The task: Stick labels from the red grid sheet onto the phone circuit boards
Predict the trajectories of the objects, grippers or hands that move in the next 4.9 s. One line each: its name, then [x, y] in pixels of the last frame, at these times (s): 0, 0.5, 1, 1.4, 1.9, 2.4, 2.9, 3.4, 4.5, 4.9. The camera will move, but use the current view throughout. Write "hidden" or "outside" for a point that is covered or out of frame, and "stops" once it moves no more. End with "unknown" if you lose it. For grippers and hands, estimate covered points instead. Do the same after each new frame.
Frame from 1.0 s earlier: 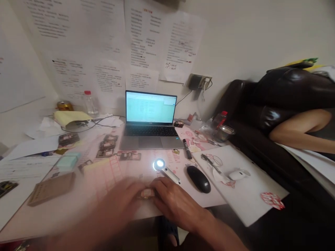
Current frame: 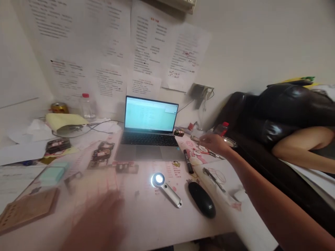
small phone circuit board: [195, 139] [188, 141] [183, 144] stops
small phone circuit board: [131, 168] [131, 168] [131, 168] [131, 168] [133, 169] [132, 220] [138, 218] [139, 220] [135, 223] [135, 223]

